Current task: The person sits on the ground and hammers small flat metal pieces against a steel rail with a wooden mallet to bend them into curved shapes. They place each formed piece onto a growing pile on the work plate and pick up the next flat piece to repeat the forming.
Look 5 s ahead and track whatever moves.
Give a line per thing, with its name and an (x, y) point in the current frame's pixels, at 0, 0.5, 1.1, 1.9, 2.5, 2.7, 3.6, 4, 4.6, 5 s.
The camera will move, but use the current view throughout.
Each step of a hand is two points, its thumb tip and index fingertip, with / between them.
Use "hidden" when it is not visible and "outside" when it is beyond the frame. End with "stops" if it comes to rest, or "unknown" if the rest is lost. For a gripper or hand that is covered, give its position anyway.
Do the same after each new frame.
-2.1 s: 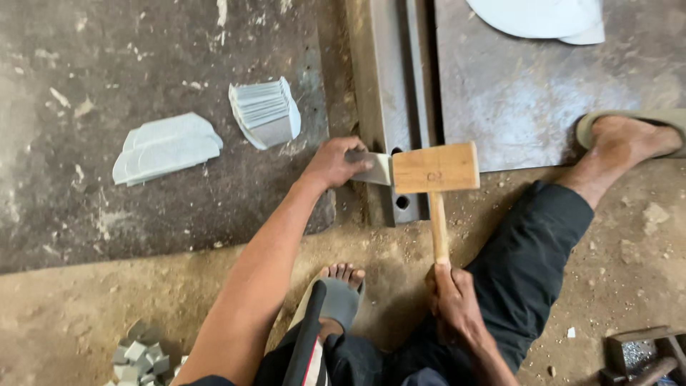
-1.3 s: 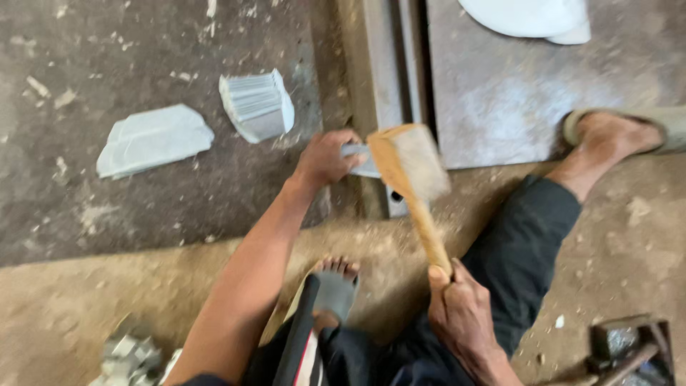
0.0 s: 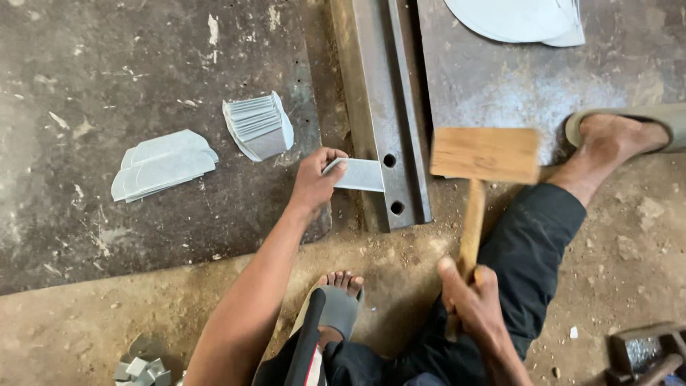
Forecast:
wooden mallet: (480, 175) (470, 150) (455, 189) (451, 199) (410, 174) (583, 199) (485, 161) (426, 165) (432, 183) (439, 158)
small gray sheet metal piece: (356, 174) (393, 239) (368, 170) (373, 164) (368, 166) (374, 163) (369, 164) stops
left hand: (352, 164)/(347, 157) (401, 212)/(398, 188) (363, 176)/(366, 162) (363, 165)/(368, 154) (364, 165)/(367, 152) (368, 168)/(365, 162) (368, 166)/(360, 159) (368, 164)/(359, 161) (361, 165)/(358, 156) (360, 169)/(357, 160)
right hand: (446, 258)/(446, 280) (407, 246)/(411, 245) (432, 267)/(433, 277) (442, 269)/(437, 291) (427, 248)/(429, 268) (462, 257)/(444, 268) (455, 237)/(437, 261) (443, 244)/(434, 269) (442, 258)/(445, 263) (453, 254)/(447, 267)

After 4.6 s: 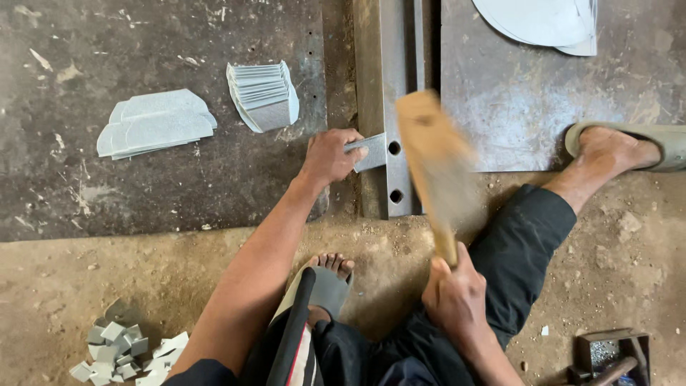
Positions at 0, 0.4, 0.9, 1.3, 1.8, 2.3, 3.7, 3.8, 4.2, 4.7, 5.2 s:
wooden mallet: (438, 177) (445, 153) (466, 177) (461, 178) (461, 178) (461, 178) (414, 148) (443, 142) (418, 179) (462, 189) (447, 178)
small gray sheet metal piece: (367, 152) (367, 151) (366, 152) (399, 209) (387, 219) (391, 205) (376, 161) stops
left hand: (364, 151)/(362, 142) (363, 155)/(361, 145) (364, 154)/(354, 148) (393, 203)/(389, 194) (376, 216)/(373, 204) (394, 216)/(387, 207) (371, 164)/(378, 155) (371, 163)/(376, 158) (373, 161)/(368, 172) (370, 161)/(374, 165) (367, 163)/(373, 161)
right hand: (438, 252)/(440, 258) (447, 250)/(438, 262) (446, 234)/(429, 258) (421, 221)/(428, 228) (404, 224)/(403, 209) (392, 222)/(390, 220) (430, 243)/(428, 260) (435, 238)/(431, 267) (414, 251)/(414, 280) (438, 268)/(430, 281) (433, 265)/(421, 289)

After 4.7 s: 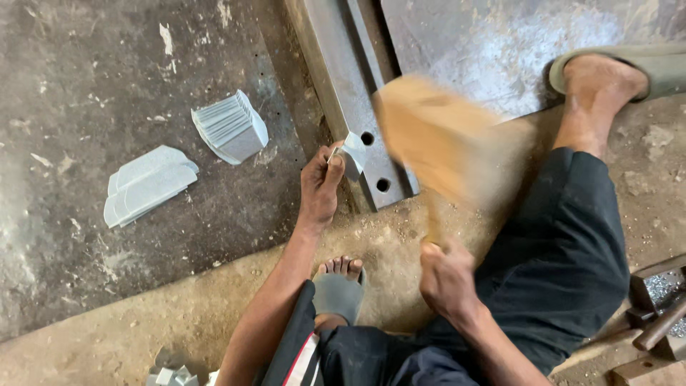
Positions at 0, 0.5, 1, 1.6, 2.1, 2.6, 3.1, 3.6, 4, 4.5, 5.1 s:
wooden mallet: (434, 159) (427, 150) (418, 139) (478, 122) (459, 159) (445, 141) (455, 144) (457, 149) (457, 149) (450, 141) (415, 162)
small gray sheet metal piece: (349, 155) (351, 156) (348, 155) (351, 158) (351, 160) (351, 162) (349, 175) (377, 214) (342, 190) (341, 133) (348, 133)
left hand: (340, 158)/(348, 159) (339, 161)/(346, 156) (338, 160)/(345, 154) (342, 160)/(344, 156) (341, 161)/(343, 156) (341, 162)/(344, 159) (328, 167)/(339, 178) (358, 225)/(367, 207) (341, 187)/(344, 168) (334, 126)/(336, 113) (341, 119)/(341, 107)
right hand: (431, 245)/(429, 260) (438, 240)/(433, 268) (429, 234)/(426, 250) (437, 214)/(428, 227) (435, 237)/(426, 261) (432, 224)/(421, 242) (438, 211)/(435, 213) (407, 214)/(413, 211) (417, 211)/(425, 200) (431, 203)/(437, 210) (428, 236)/(425, 260)

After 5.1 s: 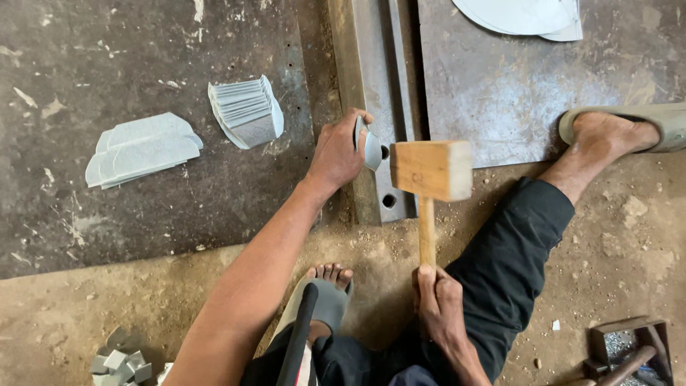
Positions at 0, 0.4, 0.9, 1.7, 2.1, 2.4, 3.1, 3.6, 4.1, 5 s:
wooden mallet: (429, 189) (476, 220) (435, 177) (501, 172) (443, 160) (415, 159) (464, 179) (416, 167) (420, 187) (413, 177)
small gray sheet metal piece: (368, 145) (369, 146) (370, 145) (361, 145) (358, 145) (355, 145) (356, 147) (355, 146) (310, 173) (263, 134)
left hand: (363, 130)/(366, 118) (365, 130)/(367, 120) (366, 132)/(368, 119) (357, 135)/(361, 122) (355, 136)/(359, 124) (355, 137)/(359, 124) (355, 137)/(358, 124) (354, 138)/(358, 124) (307, 158)/(295, 150) (276, 152)/(283, 138)
right hand: (427, 264)/(418, 288) (432, 284)/(429, 289) (434, 271)/(429, 283) (444, 258)/(427, 274) (434, 245)/(422, 264) (427, 245)/(422, 263) (438, 267)/(423, 283) (416, 254)/(413, 275) (423, 251)/(414, 282) (419, 239)/(410, 266)

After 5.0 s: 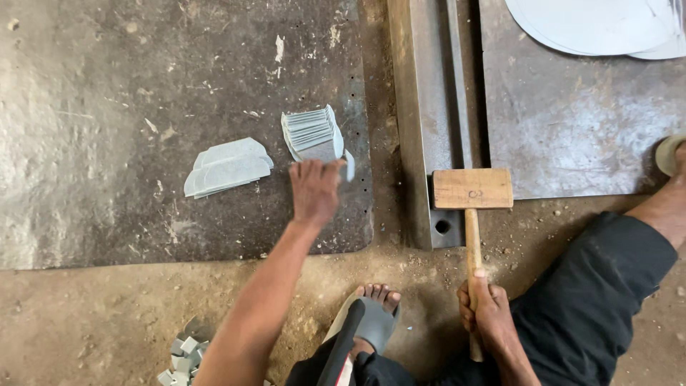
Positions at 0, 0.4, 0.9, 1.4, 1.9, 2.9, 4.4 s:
wooden mallet: (472, 205) (474, 205) (474, 203) (476, 203) (478, 211) (531, 227) (545, 221)
small gray sheet metal piece: (227, 175) (227, 175) (237, 171) (384, 193) (420, 198) stops
left hand: (336, 175)/(343, 163) (302, 165)/(285, 143) (235, 185)/(221, 156) (369, 197)/(372, 182) (412, 198)/(420, 184) (408, 194)/(423, 181) (411, 193)/(407, 180)
right hand: (477, 271)/(465, 299) (480, 273)/(466, 301) (480, 269)/(467, 295) (483, 271)/(471, 300) (486, 278)/(472, 308) (516, 329)/(500, 343) (508, 304)/(489, 318)

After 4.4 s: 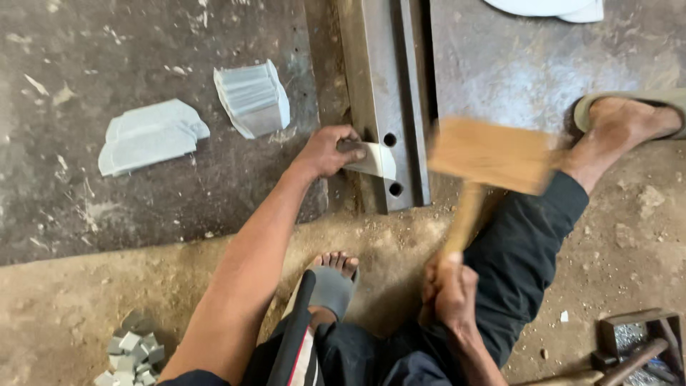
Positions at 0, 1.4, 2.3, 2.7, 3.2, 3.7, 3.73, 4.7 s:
wooden mallet: (485, 175) (433, 174) (465, 186) (465, 186) (465, 186) (473, 185) stops
small gray sheet metal piece: (366, 159) (362, 158) (414, 208) (402, 219) (379, 169) (369, 150) stops
left hand: (361, 156)/(356, 142) (357, 158)/(353, 141) (396, 211)/(393, 195) (381, 231)/(373, 219) (372, 188)/(373, 173) (362, 160)/(367, 140) stops
right hand: (453, 254)/(437, 268) (453, 255)/(437, 274) (414, 217)/(414, 208) (409, 221)/(405, 220) (418, 212)/(421, 204) (435, 223)/(436, 228) (441, 224)/(439, 229) (449, 257)/(435, 284)

